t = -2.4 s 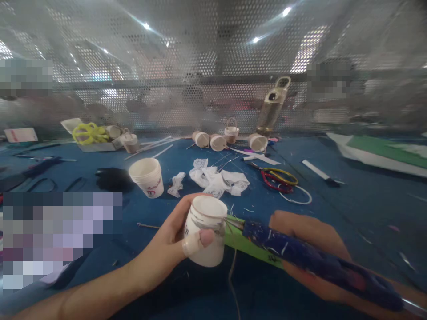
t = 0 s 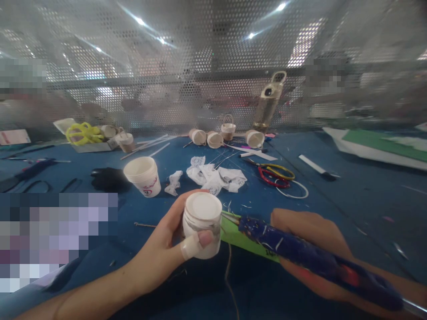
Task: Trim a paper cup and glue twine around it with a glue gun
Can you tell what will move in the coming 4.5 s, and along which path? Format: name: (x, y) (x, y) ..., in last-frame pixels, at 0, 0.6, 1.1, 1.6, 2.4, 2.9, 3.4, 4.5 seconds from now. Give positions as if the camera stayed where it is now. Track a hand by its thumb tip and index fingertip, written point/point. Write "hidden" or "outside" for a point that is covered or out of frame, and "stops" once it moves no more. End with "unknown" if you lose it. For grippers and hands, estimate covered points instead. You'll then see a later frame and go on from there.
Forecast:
white paper cup: (202, 225) (203, 225) (204, 225) (204, 223) (205, 222) (206, 223) (192, 217) (197, 220)
blue glue gun: (305, 253) (305, 254) (307, 258) (308, 258) (307, 256) (308, 260) (251, 239) (241, 253)
length of brown twine: (228, 268) (226, 270) (225, 272) (225, 272) (222, 272) (222, 273) (206, 274) (224, 231)
left hand: (213, 230)/(207, 194) (208, 227)/(206, 198) (211, 232)/(209, 198) (213, 230)/(206, 199) (209, 230)/(207, 195) (210, 232)/(210, 196) (196, 224)/(194, 190) (209, 232)/(198, 190)
right hand: (273, 241)/(290, 252) (274, 243)/(291, 255) (275, 243)/(295, 254) (274, 244)/(294, 253) (275, 242)/(294, 253) (276, 246)/(297, 255) (250, 243)/(251, 228) (229, 240)/(229, 243)

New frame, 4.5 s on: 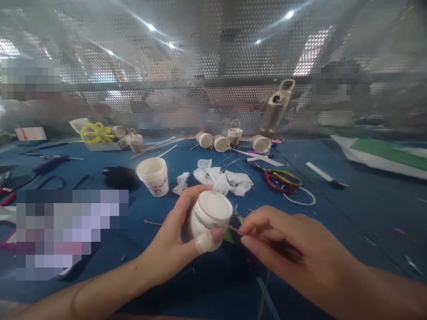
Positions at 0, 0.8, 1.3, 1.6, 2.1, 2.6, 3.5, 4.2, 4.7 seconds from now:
white paper cup: (211, 220) (217, 230) (215, 228) (217, 229) (219, 232) (221, 234) (223, 240) (219, 235) (221, 241)
length of brown twine: (237, 231) (244, 231) (240, 232) (241, 230) (243, 228) (244, 228) (245, 228) (240, 233) (253, 234)
left hand: (223, 231)/(212, 191) (229, 236)/(220, 203) (228, 234)/(217, 201) (228, 232)/(218, 200) (229, 238)/(221, 203) (232, 244)/(222, 204) (231, 248)/(225, 207) (225, 238)/(224, 206) (222, 243)/(226, 207)
right hand: (242, 239)/(242, 243) (248, 234)/(258, 247) (246, 236)/(251, 251) (248, 232)/(254, 247) (247, 228)/(254, 244) (246, 228)/(254, 243) (246, 227)/(249, 239) (241, 235)/(253, 249) (262, 236)/(264, 251)

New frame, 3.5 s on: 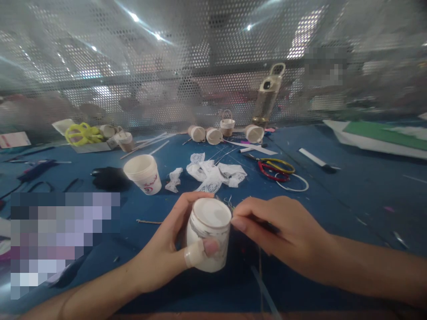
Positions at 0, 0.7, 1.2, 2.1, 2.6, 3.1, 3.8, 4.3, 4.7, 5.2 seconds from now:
white paper cup: (209, 234) (204, 230) (205, 235) (209, 237) (201, 236) (194, 224) (189, 218) (192, 218) (197, 219) (197, 218)
blue glue gun: (243, 246) (243, 246) (243, 246) (243, 246) (243, 246) (247, 240) (250, 218) (301, 238) (300, 243) (300, 246)
length of brown twine: (232, 220) (227, 225) (238, 225) (231, 235) (232, 265) (226, 257) (217, 249) (219, 254) stops
left hand: (216, 242)/(211, 200) (209, 232)/(210, 199) (205, 238)/(212, 200) (218, 247)/(217, 203) (206, 250)/(209, 200) (198, 236)/(201, 189) (185, 217)/(196, 186) (187, 215)/(195, 185) (201, 220)/(201, 188) (206, 222)/(201, 189)
right hand: (232, 218)/(237, 231) (228, 227)/(241, 240) (245, 227)/(249, 242) (232, 236)/(244, 253) (246, 229)/(254, 241) (266, 240)/(256, 235) (260, 223)/(250, 214) (266, 237)/(274, 242) (267, 239)/(275, 245) (255, 245)/(269, 241)

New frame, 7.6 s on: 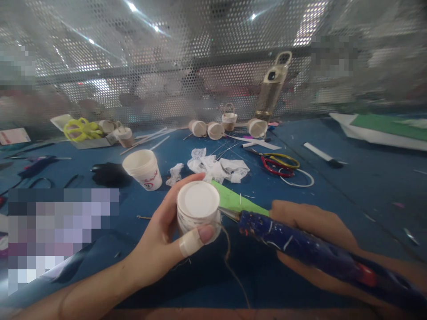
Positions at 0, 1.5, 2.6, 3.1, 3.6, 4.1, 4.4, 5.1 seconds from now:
white paper cup: (199, 212) (198, 213) (183, 198) (194, 208) (207, 214) (211, 218) (211, 218) (213, 227)
blue glue gun: (310, 250) (312, 244) (276, 226) (238, 210) (240, 206) stops
length of brown twine: (227, 259) (220, 265) (209, 261) (213, 260) (239, 241) (244, 249) (243, 234) (243, 233)
left hand: (210, 224)/(202, 179) (204, 228)/(205, 186) (187, 209)/(184, 172) (207, 217)/(200, 183) (220, 232)/(208, 191) (225, 235)/(214, 194) (222, 231)/(215, 190) (226, 239)/(219, 208)
right hand: (272, 241)/(288, 245) (272, 239)/(283, 242) (266, 221)/(267, 220) (253, 215)/(244, 205) (256, 300)/(230, 250) (258, 279)/(265, 252) (240, 244)/(244, 233) (249, 232)/(254, 243)

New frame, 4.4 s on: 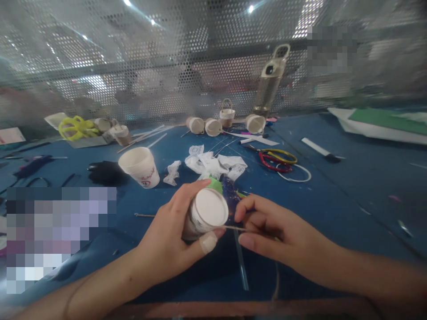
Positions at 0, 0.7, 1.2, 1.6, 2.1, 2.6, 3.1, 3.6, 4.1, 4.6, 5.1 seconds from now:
white paper cup: (207, 214) (209, 222) (212, 225) (214, 227) (215, 228) (217, 229) (220, 231) (220, 231) (218, 231) (219, 234) (221, 236)
left hand: (218, 227)/(211, 186) (222, 234)/(215, 204) (226, 238)/(217, 206) (228, 239)/(220, 207) (229, 240)/(223, 207) (231, 244)/(226, 210) (232, 248)/(227, 212) (232, 248)/(228, 212) (231, 249)/(226, 211) (230, 253)/(230, 212) (229, 259)/(231, 214)
right hand: (235, 239)/(240, 228) (244, 227)/(249, 238) (242, 227)/(249, 239) (242, 228)/(247, 239) (242, 228)/(246, 236) (246, 228)/(251, 238) (245, 229)/(257, 240) (246, 229)/(258, 241) (246, 223)/(251, 233) (246, 226)/(255, 237) (245, 229)/(253, 240)

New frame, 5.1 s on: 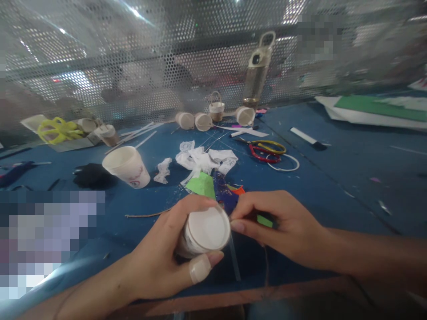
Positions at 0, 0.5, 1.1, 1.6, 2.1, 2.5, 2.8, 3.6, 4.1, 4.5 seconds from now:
left hand: (216, 253)/(215, 209) (215, 256)/(219, 208) (214, 256)/(217, 205) (214, 255)/(214, 199) (215, 251)/(215, 196) (217, 237)/(218, 199) (221, 238)/(218, 201) (215, 239)/(219, 199) (212, 242)/(215, 195) (210, 226)/(211, 191)
right hand: (229, 222)/(238, 232) (230, 224)/(235, 234) (232, 217)/(233, 225) (228, 218)/(232, 224) (227, 219)/(235, 227) (226, 227)/(232, 227) (223, 227)/(233, 227) (224, 227)/(233, 226) (223, 219)/(235, 227) (223, 216)/(235, 225)

